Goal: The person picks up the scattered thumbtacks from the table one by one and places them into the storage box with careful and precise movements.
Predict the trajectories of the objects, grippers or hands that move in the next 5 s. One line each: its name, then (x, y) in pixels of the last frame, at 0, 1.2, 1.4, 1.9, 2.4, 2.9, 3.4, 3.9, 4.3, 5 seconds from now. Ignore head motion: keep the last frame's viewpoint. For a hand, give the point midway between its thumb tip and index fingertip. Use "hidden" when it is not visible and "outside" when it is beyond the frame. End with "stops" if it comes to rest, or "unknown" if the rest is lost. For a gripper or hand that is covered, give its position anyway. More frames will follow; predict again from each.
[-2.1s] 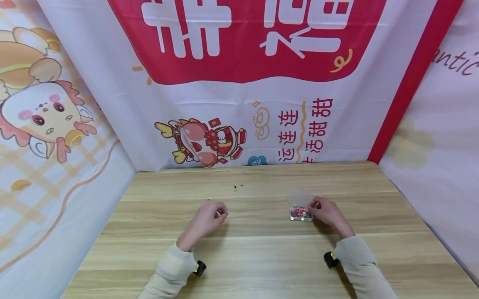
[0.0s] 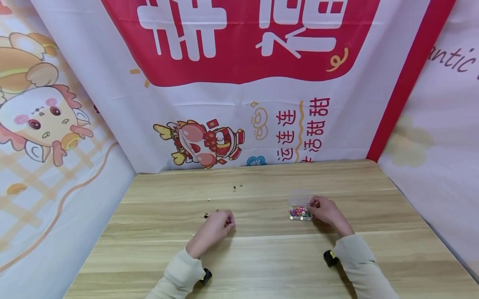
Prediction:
small metal thumbtack: (233, 223) (275, 217) (280, 214) (290, 213) hidden hidden hidden hidden hidden hidden
left hand: (231, 225) (272, 217) (276, 216) (286, 214) (294, 212) (299, 211) (283, 214) (248, 217) (221, 224) (200, 233)

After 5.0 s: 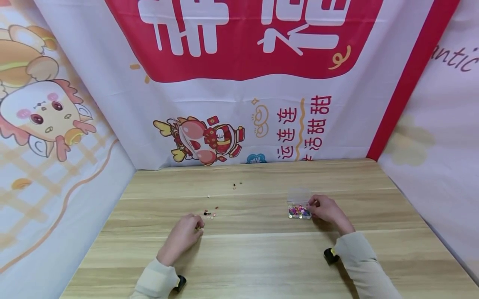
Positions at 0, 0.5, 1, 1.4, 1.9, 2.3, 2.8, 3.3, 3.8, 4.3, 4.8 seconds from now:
pale round thumbtack: hidden hidden hidden (228, 224) (246, 218) (257, 214) (273, 212) (288, 209) hidden hidden hidden
left hand: (199, 230) (200, 228) (209, 225) (224, 222) (243, 218) (254, 214) (269, 213) (284, 210) (295, 209) (302, 208) (283, 212)

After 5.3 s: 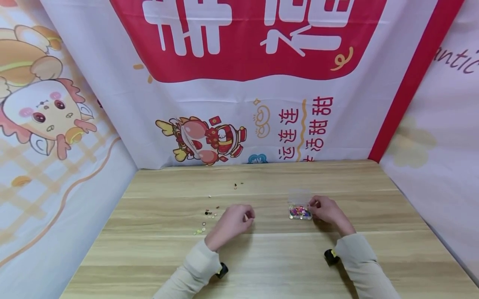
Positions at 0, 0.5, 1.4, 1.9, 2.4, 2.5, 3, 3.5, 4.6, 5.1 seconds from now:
silver round thumbtack: (204, 229) hidden hidden hidden hidden hidden (220, 222) (240, 219) (288, 208) (299, 206)
left hand: (250, 218) (218, 222) (202, 228) (202, 227) (205, 223) (206, 223) (215, 223) (236, 220) (284, 210) (295, 206)

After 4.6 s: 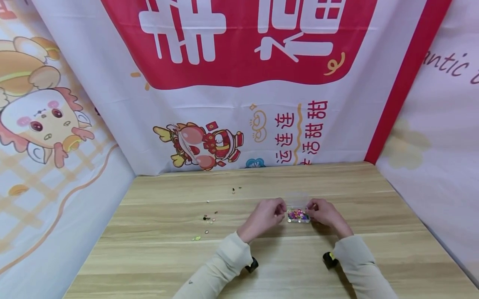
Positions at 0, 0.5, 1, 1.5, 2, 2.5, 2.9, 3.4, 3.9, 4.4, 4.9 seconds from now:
silver round thumbtack: (285, 211) (296, 209) hidden hidden hidden hidden hidden hidden hidden hidden hidden
silver round thumbtack: (207, 232) (207, 232) (207, 232) (207, 232) hidden hidden hidden hidden (215, 232) (225, 229) (241, 225)
left hand: (281, 213) (292, 209) (298, 209) (280, 213) (238, 219) (208, 230) (205, 232) (205, 232) (209, 231) (220, 229) (238, 225)

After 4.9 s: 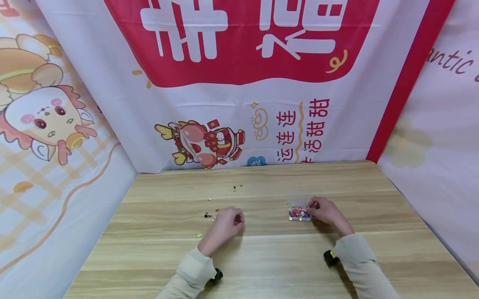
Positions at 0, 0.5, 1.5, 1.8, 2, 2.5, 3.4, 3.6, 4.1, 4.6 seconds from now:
silver round thumbtack: (242, 223) (265, 218) (291, 209) (293, 207) hidden hidden hidden hidden hidden hidden
left hand: (239, 223) (262, 218) (288, 209) (290, 208) (292, 208) (269, 211) (215, 230) (203, 233) (197, 234) (197, 234)

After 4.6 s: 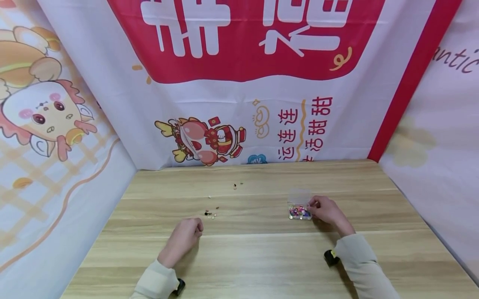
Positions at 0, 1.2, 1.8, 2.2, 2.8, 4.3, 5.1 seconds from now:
yellow-green thumbtack: hidden (225, 227) (250, 226) (267, 219) (286, 212) hidden hidden
left hand: (197, 232) (222, 228) (248, 223) (265, 219) (281, 212) (296, 205) (232, 218)

